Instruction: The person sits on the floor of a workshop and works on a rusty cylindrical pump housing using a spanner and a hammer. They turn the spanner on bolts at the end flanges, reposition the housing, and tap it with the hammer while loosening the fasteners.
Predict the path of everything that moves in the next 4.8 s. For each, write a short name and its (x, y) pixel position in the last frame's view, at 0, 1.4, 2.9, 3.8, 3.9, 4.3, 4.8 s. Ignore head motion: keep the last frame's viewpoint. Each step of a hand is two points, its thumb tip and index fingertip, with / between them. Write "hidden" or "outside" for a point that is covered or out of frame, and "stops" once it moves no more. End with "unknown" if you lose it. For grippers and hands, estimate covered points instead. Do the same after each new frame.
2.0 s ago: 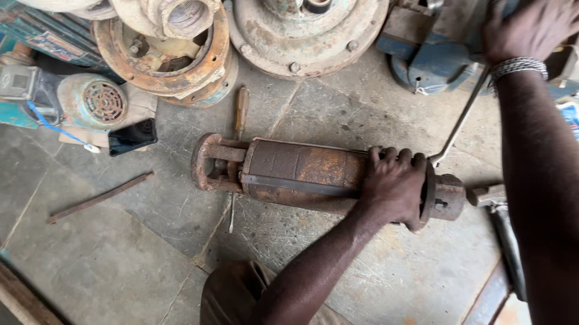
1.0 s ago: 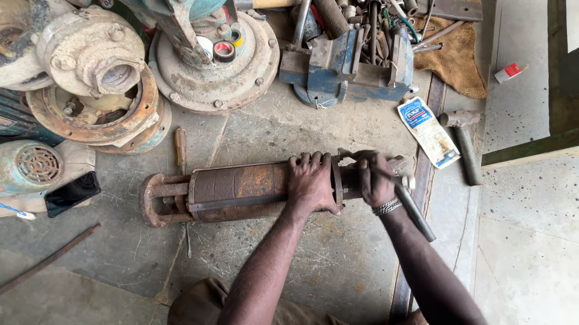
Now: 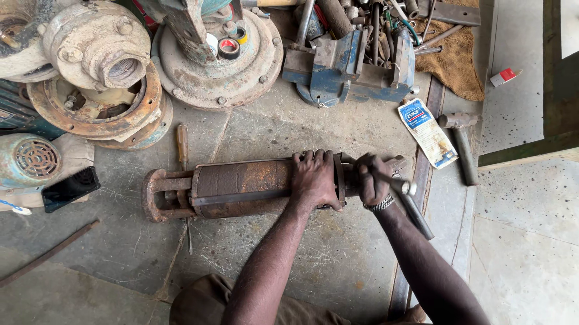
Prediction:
long steel ring spanner: (380, 175) (372, 174) (348, 105) (369, 165) (368, 136) (372, 113) (360, 110)
right hand: (366, 165)/(363, 167) (356, 166)/(354, 167) (342, 85)/(368, 69) (353, 150)/(353, 147) (353, 135)/(353, 131) (355, 124)/(353, 118) (370, 70)/(406, 46)

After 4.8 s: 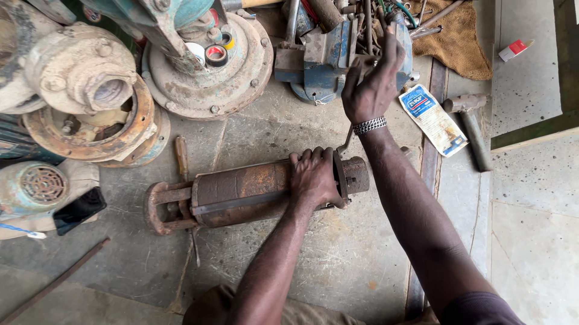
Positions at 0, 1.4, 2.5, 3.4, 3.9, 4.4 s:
long steel ring spanner: (358, 104) (396, 165) (370, 135) (360, 105) (356, 94) (396, 144)
left hand: (343, 212)/(326, 146) (342, 222)/(330, 161) (346, 213)/(331, 149) (352, 214)/(334, 148) (351, 208)/(330, 142) (352, 206)/(331, 141)
right hand: (364, 61)/(399, 31) (368, 151)/(365, 159) (403, 90)/(433, 78) unknown

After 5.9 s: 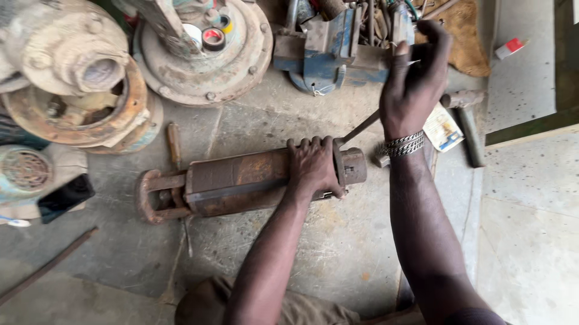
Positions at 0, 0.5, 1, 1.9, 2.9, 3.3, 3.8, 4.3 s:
rusty cylindrical pump housing: (252, 181) (251, 187) (254, 185) (253, 181) (255, 180) (270, 177) (261, 178) (247, 179)
long steel ring spanner: (373, 117) (362, 104) (355, 96) (355, 85) (382, 125) (391, 163) (379, 165) (369, 162)
left hand: (341, 200)/(327, 137) (350, 206)/(335, 138) (345, 205)/(332, 139) (338, 202)/(324, 138) (344, 200)/(328, 136) (353, 196)/(338, 132) (349, 197)/(333, 140) (338, 194)/(324, 135)

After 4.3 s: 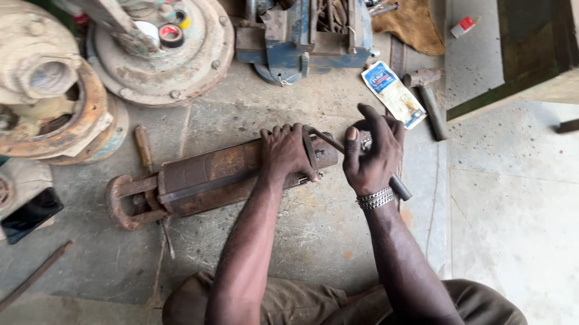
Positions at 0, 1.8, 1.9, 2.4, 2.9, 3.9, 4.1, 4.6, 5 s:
rusty cylindrical pump housing: (224, 176) (241, 175) (245, 173) (254, 180) (250, 185) (252, 177) (250, 182) stops
long steel ring spanner: (337, 144) (294, 79) (290, 82) (274, 100) (313, 119) (203, 192) stops
small hammer with dark metal handle: (394, 181) (394, 181) (394, 181) (394, 181) (394, 181) (346, 135) (248, 121) (180, 84) (213, 98)
left hand: (316, 181)/(297, 124) (328, 181)/(309, 121) (331, 181)/(313, 119) (328, 185)/(296, 143) (320, 195)/(301, 154) (216, 176)/(185, 201) (211, 185)/(188, 200) (217, 183)/(194, 197) (217, 187)/(193, 199)
right hand: (354, 125)/(363, 107) outside outside (334, 78)/(337, 88) (345, 112)/(349, 97) (358, 114)/(353, 115) (268, 110)/(266, 103) (211, 79)/(212, 71) (245, 103)/(244, 90)

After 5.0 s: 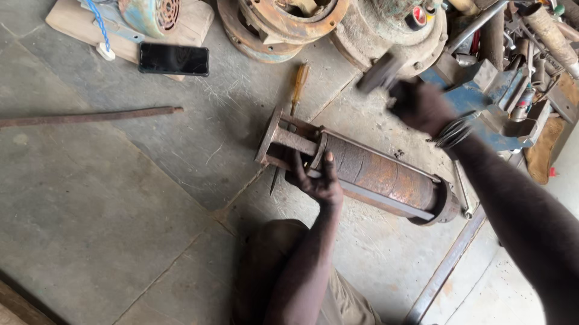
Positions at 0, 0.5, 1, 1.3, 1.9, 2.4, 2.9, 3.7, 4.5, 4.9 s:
rusty cylindrical pump housing: (360, 171) (359, 173) (359, 172) (350, 170) (351, 170) (348, 165) (352, 165) (352, 165) (347, 166) (364, 167)
small hammer with dark metal handle: (403, 90) (391, 103) (394, 103) (361, 126) (366, 121) (370, 126) (391, 131) (447, 151) (489, 172) (457, 218)
left hand: (329, 156)/(296, 150) (324, 156)/(292, 149) (323, 157)/(292, 150) (324, 160)/(293, 151) (322, 158)/(292, 150) (328, 152)/(298, 145) (328, 150)/(297, 143) (320, 152)/(290, 141) (315, 148)/(282, 139) (332, 145)/(291, 138)
right hand: (391, 108)/(397, 96) (386, 118)/(387, 104) (396, 111)/(398, 105) (375, 123)/(377, 112) (367, 135)/(364, 122) (375, 120)/(379, 108) (400, 137)/(396, 122) (444, 161)/(439, 142) (458, 182)/(470, 166) (439, 211)/(442, 212)

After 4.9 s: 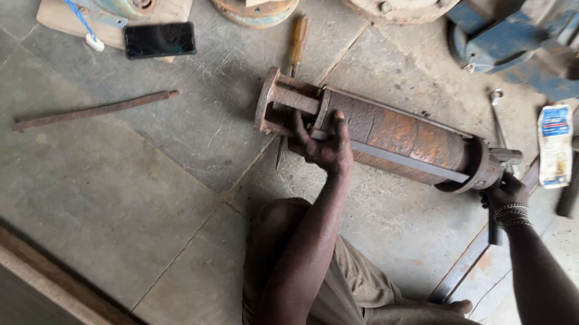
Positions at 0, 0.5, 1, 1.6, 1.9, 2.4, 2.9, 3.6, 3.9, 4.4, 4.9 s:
rusty cylindrical pump housing: (380, 135) (373, 128) (362, 128) (338, 119) (336, 119) (338, 118) (338, 119) (337, 116) (337, 117) (341, 119) (343, 122)
long steel ring spanner: (500, 134) (518, 136) outside outside outside outside outside outside outside outside outside
small hammer with dark metal handle: (498, 185) (489, 196) (489, 196) (489, 196) (489, 196) (489, 196) (489, 196) hidden hidden hidden hidden
left hand: (341, 113)/(296, 110) (339, 109)/(290, 103) (381, 149)/(359, 89) (379, 169)/(402, 103) (379, 168)/(402, 103) (381, 168)/(404, 103) (377, 166)/(399, 104) (369, 162)/(393, 100) (372, 164)/(396, 102) (380, 168)/(404, 105) (385, 171)/(408, 106)
right hand: (481, 177)/(485, 178) (498, 171)/(511, 165) (500, 189)/(509, 179) (542, 181)/(542, 180) (544, 159)/(541, 156) (535, 139)/(524, 138) (513, 117)/(519, 114) (501, 137)/(497, 152) (491, 141)/(490, 152) (490, 126)/(484, 147) (519, 117)/(509, 127)

